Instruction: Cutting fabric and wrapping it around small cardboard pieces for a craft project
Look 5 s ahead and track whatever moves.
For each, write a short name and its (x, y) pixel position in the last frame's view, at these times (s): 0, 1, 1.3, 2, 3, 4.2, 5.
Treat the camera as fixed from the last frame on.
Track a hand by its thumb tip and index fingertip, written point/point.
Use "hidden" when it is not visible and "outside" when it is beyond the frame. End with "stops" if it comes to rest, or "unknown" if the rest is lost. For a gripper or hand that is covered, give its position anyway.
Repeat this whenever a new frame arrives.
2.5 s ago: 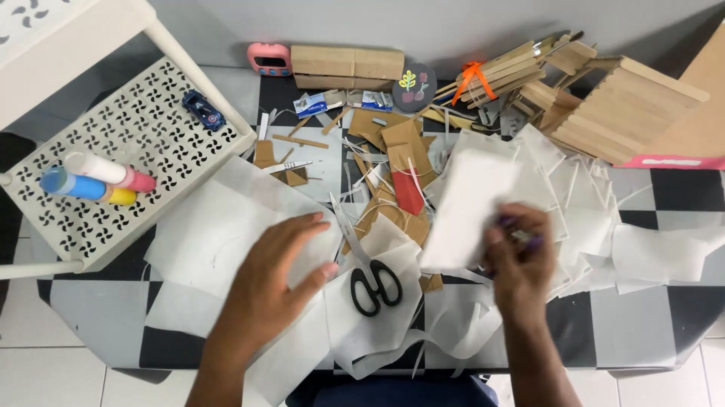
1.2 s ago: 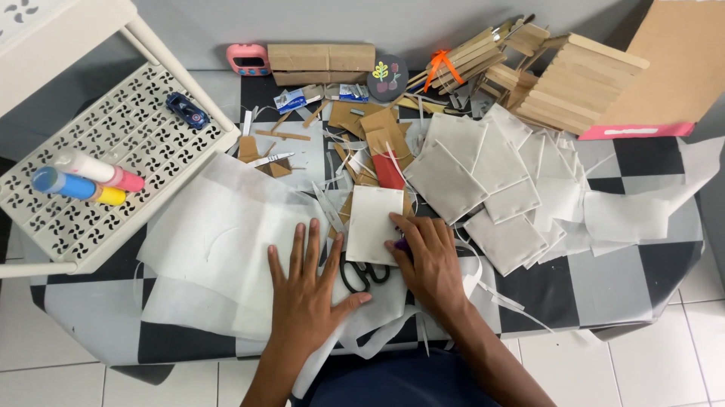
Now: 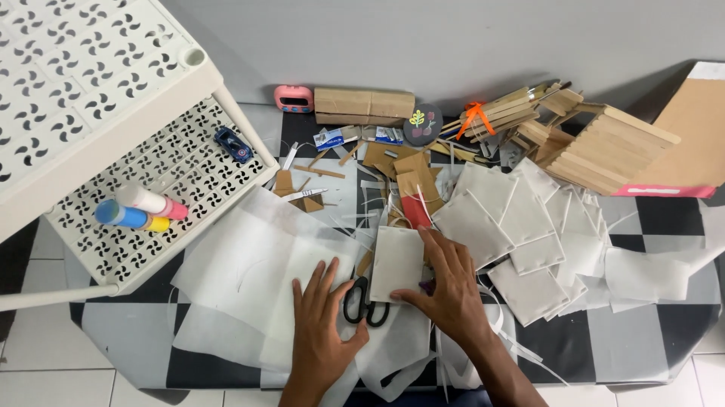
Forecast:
fabric-wrapped cardboard piece: (398, 263) (496, 248) stops
purple stapler: (428, 287) (458, 309) stops
black-handled scissors: (364, 292) (413, 295) (452, 304) (431, 309) (393, 254) hidden hidden
cardboard rectangle with red triangle: (415, 247) (415, 247) (415, 247) (415, 247) (254, 263) (258, 278) (477, 223)
L-shaped white fabric sheet: (391, 345) (391, 345) (391, 345) (387, 326) (339, 269) (409, 257) (409, 269)
left hand: (362, 319)/(354, 284) (403, 340)/(395, 311) (407, 308)/(412, 289) (419, 268)/(427, 228) (264, 244)/(259, 226) (211, 266)/(217, 236) (339, 227)/(349, 193)
right hand: (391, 294)/(422, 229) (435, 335)/(421, 290) (444, 335)/(445, 314) (440, 331)/(428, 301) (394, 264)/(395, 250) (478, 194)/(498, 160) (489, 249)/(512, 221)

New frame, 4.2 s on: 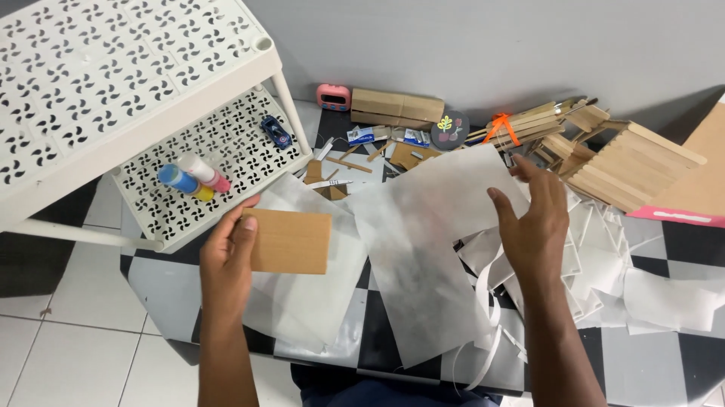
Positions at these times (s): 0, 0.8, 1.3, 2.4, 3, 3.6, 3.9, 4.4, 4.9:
cardboard rectangle with red triangle: (288, 242) (493, 221) (523, 238) (467, 242) (464, 130) (533, 141) (512, 153) (492, 163) (485, 237)
L-shaped white fabric sheet: (425, 243) (424, 253) (428, 259) (427, 246) (376, 202) (406, 192) (387, 210) (366, 237) (357, 261)
left hand: (250, 223)/(257, 202) (363, 207)/(375, 178) (441, 197)/(440, 161) (396, 223)/(402, 219) (335, 247)/(343, 218) (381, 229)/(375, 208) (381, 241)/(368, 223) (329, 229)/(335, 208) (323, 303)/(307, 256)
right hand: (494, 189)/(516, 157) (502, 246)/(527, 222) (520, 266)/(511, 252) (475, 261)/(465, 257) (470, 161)/(461, 155) (523, 170)/(523, 150) (501, 180)/(507, 163) (483, 188)/(491, 174) (490, 253)/(492, 240)

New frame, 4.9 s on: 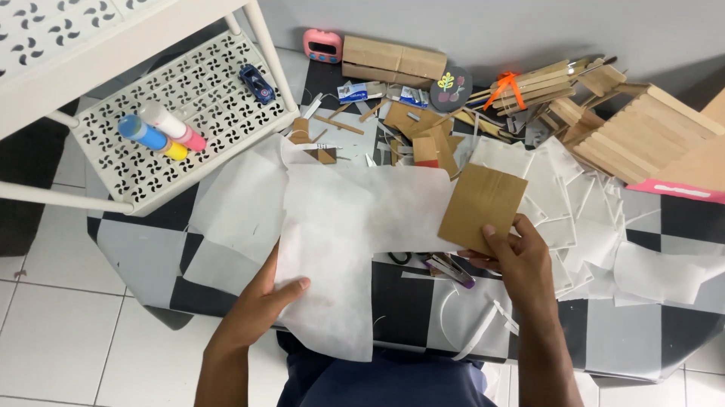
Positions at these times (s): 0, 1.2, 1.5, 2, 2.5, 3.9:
cardboard rectangle with red triangle: (483, 209) (463, 230) (435, 239) (538, 145) (547, 161) (434, 191)
L-shaped white fabric sheet: (346, 232) (359, 234) (365, 235) (407, 197) (349, 219) (369, 228)
left hand: (307, 276)/(291, 225) (372, 209)/(379, 173) (399, 199)/(407, 157) (414, 133)/(374, 139) (281, 217)/(271, 203) (287, 218)/(289, 198)
right hand: (488, 226)/(490, 213) (468, 246)/(479, 252) (448, 254)/(458, 261) (550, 170)/(561, 191) (563, 183)/(552, 187) (457, 199)/(464, 184)

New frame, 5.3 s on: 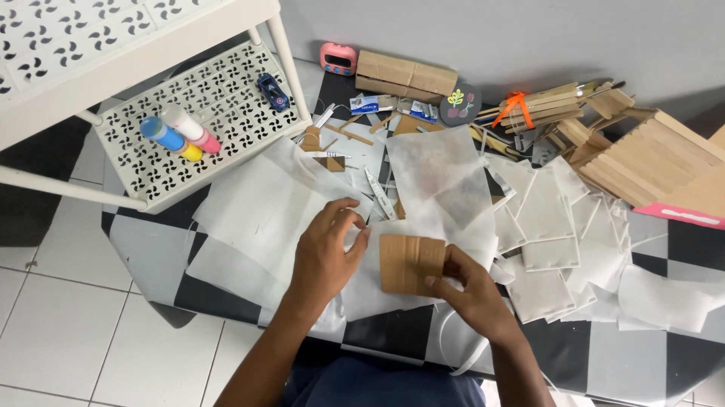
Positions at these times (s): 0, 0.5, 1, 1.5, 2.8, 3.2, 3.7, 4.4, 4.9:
cardboard rectangle with red triangle: (411, 265) (406, 279) (406, 279) (416, 258) (372, 268) (373, 272) (372, 268) (378, 250) (408, 232)
L-shaped white fabric sheet: (436, 220) (438, 225) (446, 226) (449, 222) (435, 219) (437, 222) (436, 219) (431, 205) (417, 206)
left hand: (362, 230)/(355, 231) (338, 204)/(352, 190) (223, 166)/(255, 148) (147, 190)/(149, 184) (347, 265)/(354, 234) (350, 270)/(354, 234) (349, 277)/(341, 234) (353, 249)/(350, 215) (343, 242)/(350, 219)
right hand: (428, 278)/(422, 264) (428, 291)/(438, 293) (429, 289)/(443, 291) (432, 271)/(435, 270) (391, 278)/(400, 233) (392, 283)/(403, 235) (387, 283)/(408, 236) (413, 266)/(433, 223) (419, 258)/(419, 239)

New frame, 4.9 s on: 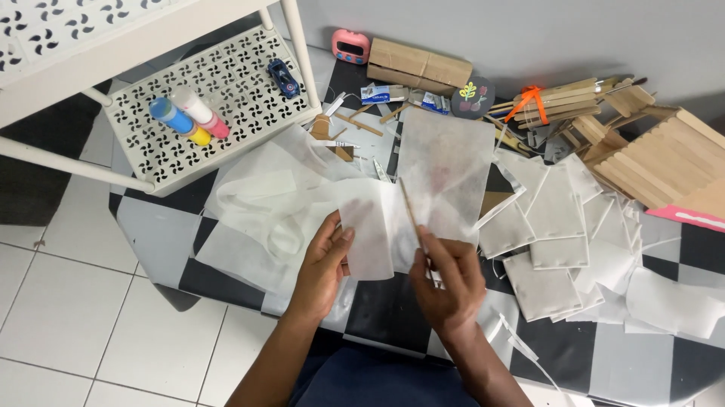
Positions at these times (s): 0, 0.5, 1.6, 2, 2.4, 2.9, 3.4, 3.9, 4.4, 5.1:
cardboard rectangle with red triangle: (415, 224) (378, 252) (375, 228) (377, 220) (374, 224) (384, 230) (396, 232) (417, 206) (410, 189) (404, 190)
L-shaped white fabric sheet: (425, 198) (427, 180) (402, 177) (405, 179) (406, 177) (421, 178) (428, 185) (457, 166) (455, 152) (443, 151)
left hand: (348, 232)/(356, 209) (351, 247)/(355, 223) (350, 238)/(347, 218) (359, 242)/(362, 221) (355, 247)/(358, 217) (365, 243)/(366, 225) (372, 246)/(377, 222) (384, 218)/(391, 178) (376, 196)/(380, 157) (369, 196)/(371, 161)
right hand: (425, 251)/(426, 231) (383, 244)/(387, 207) (388, 237)/(382, 193) (401, 215)/(401, 196) (402, 223)/(402, 204) (415, 217)/(406, 204) (435, 224)/(441, 216) (473, 205)/(482, 194) (467, 185)/(469, 173) (470, 197)/(468, 174)

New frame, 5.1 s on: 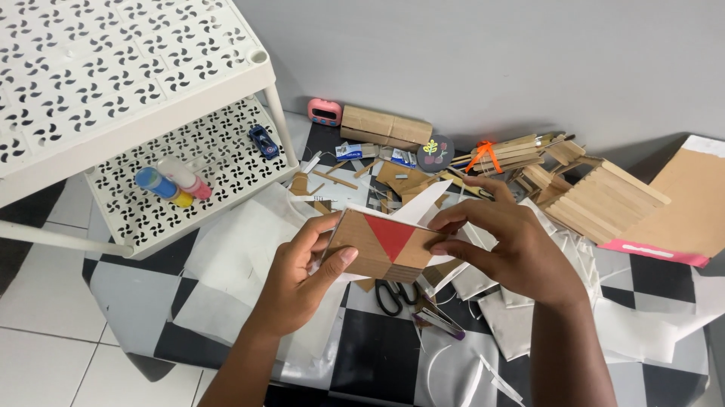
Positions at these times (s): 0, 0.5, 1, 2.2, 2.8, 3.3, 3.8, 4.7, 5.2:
purple stapler: (439, 320) (439, 320) (439, 320) (439, 320) (439, 320) (439, 320) (439, 320) (425, 320) (417, 320)
cardboard rectangle with red triangle: (381, 245) (376, 251) (376, 252) (397, 243) (391, 256) (398, 259) (398, 258) (398, 244) (403, 251)
L-shaped white fabric sheet: (412, 209) (411, 214) (405, 215) (368, 217) (367, 232) (372, 233) (373, 233) (375, 227) (375, 236)
left hand: (350, 253)/(350, 219) (346, 259)/(347, 225) (348, 262)/(350, 230) (353, 264)/(370, 299) (377, 273)/(365, 256) (382, 279)/(370, 258) (386, 278)/(366, 246) (384, 269)/(358, 241) (389, 275)/(375, 261)
right hand: (438, 250)/(435, 230) (426, 251)/(427, 237) (427, 247)/(430, 240) (419, 273)/(429, 294) (425, 289)/(421, 280) (419, 279)/(431, 279) (424, 279)/(434, 281) (421, 310)/(422, 294) (417, 299)/(408, 291)

